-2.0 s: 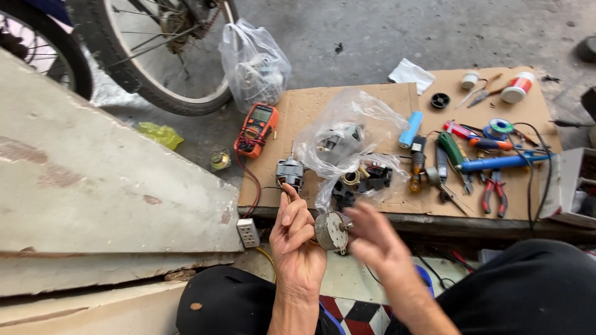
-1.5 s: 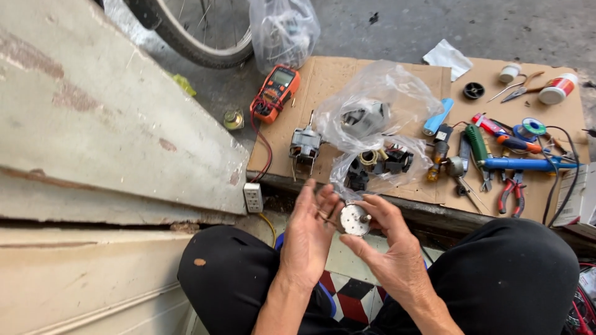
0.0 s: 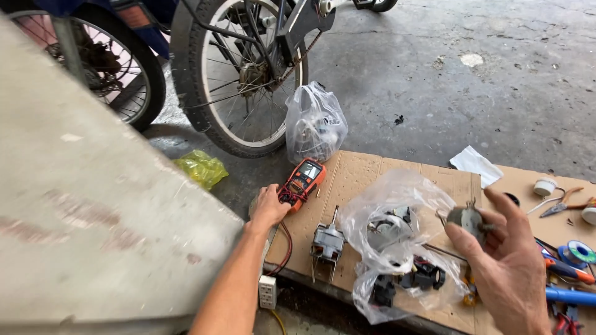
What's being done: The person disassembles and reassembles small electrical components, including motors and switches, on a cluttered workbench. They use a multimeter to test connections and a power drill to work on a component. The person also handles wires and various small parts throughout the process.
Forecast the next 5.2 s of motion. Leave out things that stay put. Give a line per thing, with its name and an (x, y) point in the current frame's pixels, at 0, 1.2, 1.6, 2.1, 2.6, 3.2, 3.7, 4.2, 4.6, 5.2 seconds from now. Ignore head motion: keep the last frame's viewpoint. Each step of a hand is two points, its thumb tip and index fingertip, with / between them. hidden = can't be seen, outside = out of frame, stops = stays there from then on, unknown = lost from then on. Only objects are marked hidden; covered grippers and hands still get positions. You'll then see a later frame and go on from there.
small round silver motor with wires: (466, 224) (424, 259) (376, 290) (384, 325) outside outside outside outside outside outside
orange multimeter: (302, 183) (312, 198) stops
left hand: (289, 206)/(279, 187) (377, 244)/(380, 259) (352, 279)/(370, 277) (364, 313)/(374, 314) outside outside outside outside outside (372, 333)/(386, 329)
right hand: (452, 232)/(489, 191) (409, 278)/(438, 219) (366, 318)/(387, 257) outside/(424, 330) outside outside outside outside outside outside

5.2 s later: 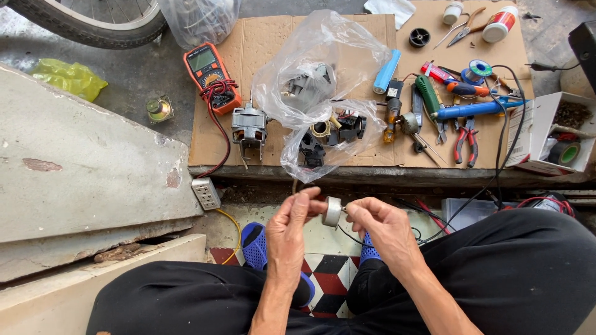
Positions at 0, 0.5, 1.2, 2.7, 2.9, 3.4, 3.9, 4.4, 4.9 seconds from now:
small round silver motor with wires: (332, 211) (322, 226) (306, 247) hidden hidden hidden hidden hidden hidden
black power cord with alligator clips: hidden (322, 209) (341, 199) (345, 202) (346, 204) (341, 209) (333, 216) stops
left hand: (303, 199)/(317, 192) (255, 217)/(269, 203) (306, 202)/(312, 197) (298, 206)/(318, 206) (303, 208)/(318, 203) (318, 213)/(330, 207) (317, 211)/(327, 212) (322, 214)/(331, 216) (325, 213)/(334, 212)
right hand: (351, 205)/(345, 215) (315, 210)/(324, 207) (338, 212)/(331, 203) (342, 206)/(332, 201) (352, 202)/(333, 204) (340, 219)/(334, 209) (333, 226)/(325, 220) (333, 229)/(327, 222) (335, 225)/(326, 214)

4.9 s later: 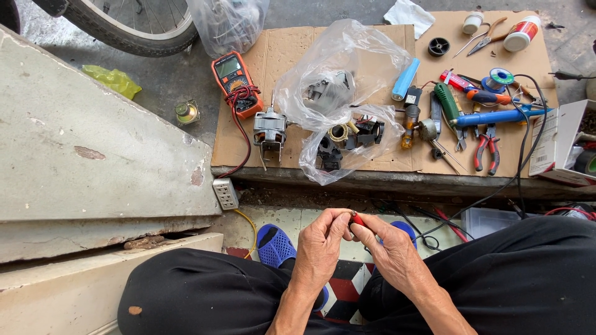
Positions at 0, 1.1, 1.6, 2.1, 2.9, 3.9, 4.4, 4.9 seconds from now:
black power cord with alligator clips: (356, 220) (316, 192) (323, 194) (329, 196) (327, 228) (320, 146) (317, 113) (347, 112)
large clear plastic bag of grey motor parts: (335, 78) (335, 78) (309, 66) (333, 25) (384, 42) stops
small clear plastic bag of black parts: (347, 140) (347, 140) (347, 140) (347, 140) (332, 154) (259, 35) (274, 49) (274, 49)
left hand: (347, 216)/(354, 216) (320, 192)/(324, 199) unknown
right hand: (356, 228)/(347, 218) (324, 105)/(313, 61) (325, 49)/(319, 37) outside (334, 131)/(335, 118) outside (435, 84)/(427, 82) (455, 135)/(447, 128)

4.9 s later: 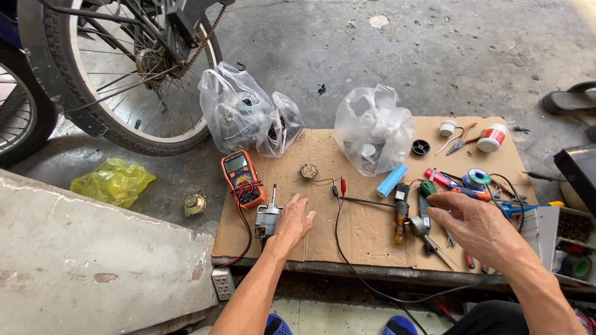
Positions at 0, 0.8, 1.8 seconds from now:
small round silver motor with wires: (308, 171) (311, 174) (301, 183)
left hand: (316, 216)/(310, 202) (306, 170)/(300, 163) (328, 212)/(315, 218)
right hand: (433, 212)/(427, 205) (454, 246)/(450, 227) (452, 242)/(452, 223)

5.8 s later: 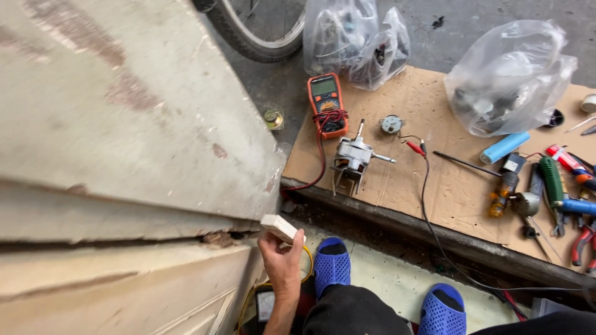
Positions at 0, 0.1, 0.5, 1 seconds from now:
black power cord with alligator clips: (418, 148) (418, 150) (410, 156) (401, 154)
white power strip with yellow cord: (281, 229) (262, 231) (247, 240) (287, 238)
left hand: (301, 231)/(276, 227) (290, 235)/(270, 230) (265, 239)/(249, 217) (266, 232)/(298, 216)

